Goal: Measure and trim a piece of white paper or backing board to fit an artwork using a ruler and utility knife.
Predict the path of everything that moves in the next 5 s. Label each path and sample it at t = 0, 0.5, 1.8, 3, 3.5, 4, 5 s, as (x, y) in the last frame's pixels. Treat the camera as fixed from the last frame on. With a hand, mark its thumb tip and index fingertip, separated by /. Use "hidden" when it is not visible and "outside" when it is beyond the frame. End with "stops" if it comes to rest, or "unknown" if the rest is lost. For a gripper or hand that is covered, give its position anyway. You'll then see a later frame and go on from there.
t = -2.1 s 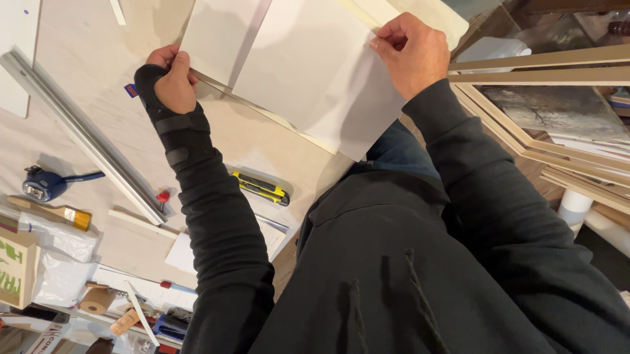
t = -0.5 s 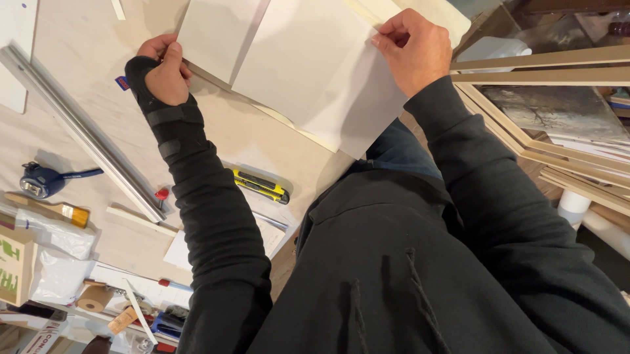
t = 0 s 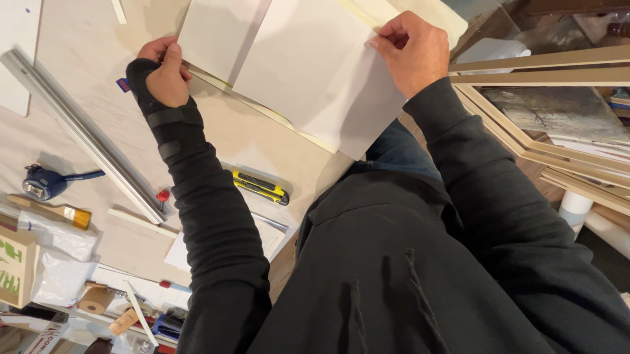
long metal ruler: (84, 137) (84, 137) (84, 137) (85, 82) (276, 38) (314, 50) outside
large white paper sheet: (320, 74) (322, 74) (340, 55) stops
second white paper sheet: (217, 37) (217, 38) outside stops
left hand: (173, 45)/(176, 41) (171, 45)/(175, 41) (188, 137)/(154, 123) (219, 132)/(220, 124) (254, 69)/(240, 43) (289, 63)/(281, 80) (328, 76)/(308, 27)
right hand: (374, 40)/(386, 34) (401, 39)/(412, 37) outside/(458, 350) (327, 158)/(320, 118) (398, 120)/(391, 136) (418, 129)/(404, 127) (412, 69)/(407, 71)

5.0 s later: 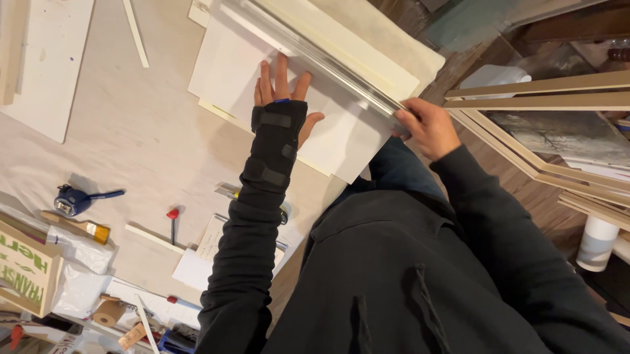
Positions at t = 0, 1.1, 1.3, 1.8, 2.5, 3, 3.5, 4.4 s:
long metal ruler: (313, 59) (322, 60) (322, 59) (321, 60) (325, 58) stops
left hand: (324, 117)/(305, 75) (310, 85)/(298, 30) (312, 81)/(304, 28) (317, 80)/(297, 30) stops
right hand: (400, 112)/(396, 113) (416, 115)/(417, 111) (418, 113)/(418, 108) (418, 112)/(419, 108) (420, 111)/(424, 108) stops

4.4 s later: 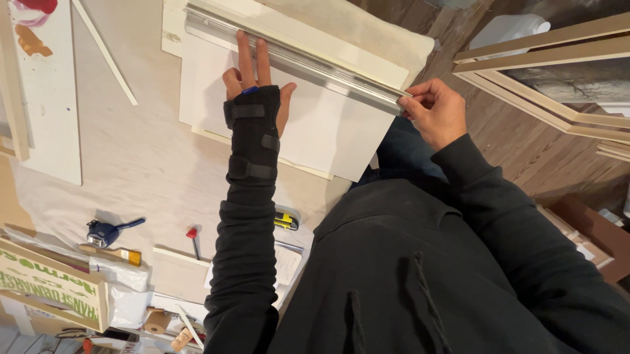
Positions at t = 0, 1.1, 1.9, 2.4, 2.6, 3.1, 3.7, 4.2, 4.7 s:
long metal ruler: (295, 65) (343, 60) (314, 66) (286, 88) (286, 91) (277, 82) (275, 81) (270, 78) (268, 75)
yellow and black utility knife: (285, 220) (269, 206) (424, 109) (270, 22) (225, 37) (214, 39) (216, 40) (254, 58) (299, 76)
left hand: (297, 87)/(259, 43) (264, 81)/(249, 40) (284, 70)/(235, 40) (292, 83)/(210, 52) (291, 86)/(207, 51) (293, 85)/(209, 48) (291, 80)/(208, 48) (291, 80)/(201, 52) (291, 77)/(206, 51)
right hand: (403, 99)/(409, 94) (287, 231)/(275, 224) (424, 142)/(426, 114) (264, 45)/(257, 15) (215, 48)/(216, 36) (205, 53)/(204, 38) (209, 54)/(204, 42) (259, 77)/(224, 56) (306, 98)/(272, 74)

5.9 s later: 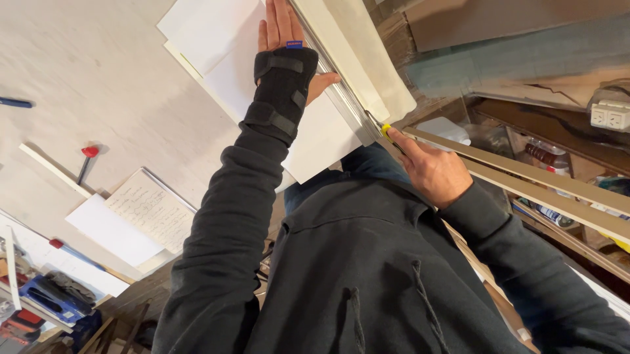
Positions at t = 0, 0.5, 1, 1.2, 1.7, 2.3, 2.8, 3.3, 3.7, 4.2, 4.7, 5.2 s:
long metal ruler: (327, 65) (323, 61) (320, 67) (318, 67) (320, 68) (327, 63) (328, 63) (329, 63) (329, 63) (326, 64) (326, 63) (387, 86)
yellow and black utility knife: (396, 141) (408, 129) (303, 0) outside (299, 4) (416, 155) (384, 102) (386, 102) (382, 74) (380, 46) (375, 43) (370, 88)
left hand: (343, 77)/outside (343, 79)/(284, 2) (338, 84)/(286, 2) (338, 83)/outside (340, 82)/(284, 1) (345, 77)/(284, 4) (343, 77)/(286, 1) (344, 76)/(286, 3) (344, 78)/(287, 2) (342, 76)/(284, 1) (343, 76)/(285, 1) (341, 72)/(337, 55)
right hand: (400, 161)/(391, 128) (405, 147)/(401, 115) (308, 14)/outside (297, 2)/outside (303, 15)/outside (417, 172)/(412, 142) (384, 122)/(383, 88) (386, 121)/(388, 88) (382, 94)/(385, 59) (364, 73)/(387, 52) (369, 70)/(387, 55) (337, 106)/(356, 95)

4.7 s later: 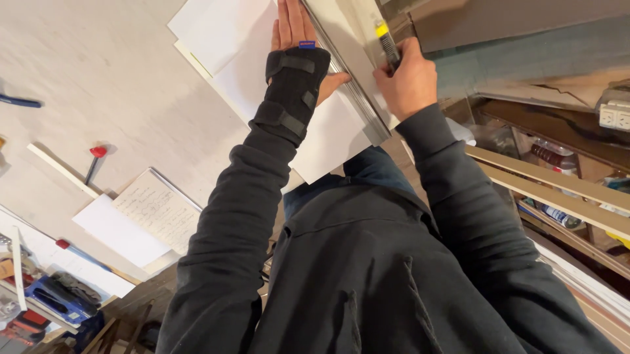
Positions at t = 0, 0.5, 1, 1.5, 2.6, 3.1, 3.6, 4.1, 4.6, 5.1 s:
long metal ruler: (338, 65) (399, 89) (399, 89) (399, 89) (399, 89) (399, 89) (411, 63) (414, 59) (401, 64) outside
yellow and black utility knife: (387, 45) (386, 93) (413, 171) (395, 174) (272, 212) (285, 203) (175, 215) (90, 264) stops
open handwritten notebook: (138, 220) (138, 220) (138, 220) (138, 220) (138, 220) (138, 220) (138, 220) (138, 220) (169, 228) (140, 244)
thin paper offcut: hidden (345, 64) hidden hidden (65, 250) stops
left hand: (353, 78)/(296, 1) (353, 74)/(349, 57) outside (35, 7)/(40, 25) (247, 187)/(263, 170) (281, 185)/(289, 167) (178, 218)/(170, 211) (164, 240)/(143, 237) (234, 221)/(227, 207) (185, 241)/(173, 225)
right hand: (379, 72)/(398, 57) (348, 108)/(367, 98) (368, 168)/(381, 162) (361, 167)/(371, 160) (276, 188)/(281, 188) (290, 205)/(283, 174) (432, 112)/(457, 107) (444, 117)/(462, 111) (404, 158)/(398, 140) (233, 47)/(242, 27)

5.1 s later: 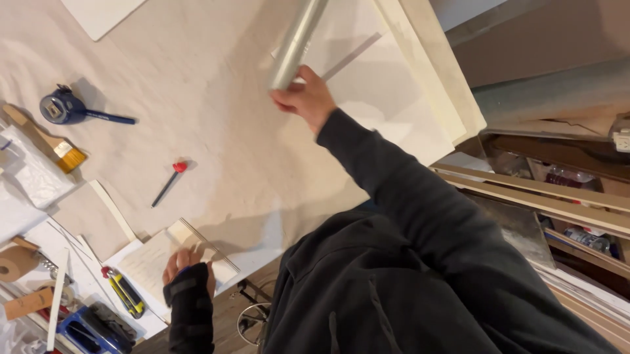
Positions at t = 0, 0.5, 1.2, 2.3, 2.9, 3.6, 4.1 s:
long metal ruler: (300, 39) (237, 28) stops
large white paper sheet: (386, 98) (386, 98) (385, 108) (356, 82) (344, 86) (334, 103) (369, 176)
left hand: (212, 266)/(202, 250) (261, 202)/(254, 196) (317, 90)/(308, 89) (285, 76)/(285, 46) (282, 75)/(283, 43) (290, 95)/(288, 84) (345, 174)/(347, 158)
right hand: (276, 94)/(282, 78) (260, 88)/(265, 91) (451, 162)/(449, 164) (366, 6)/(378, 6) (343, 10)/(368, 5) (381, 97)/(383, 71) (393, 163)/(384, 146)

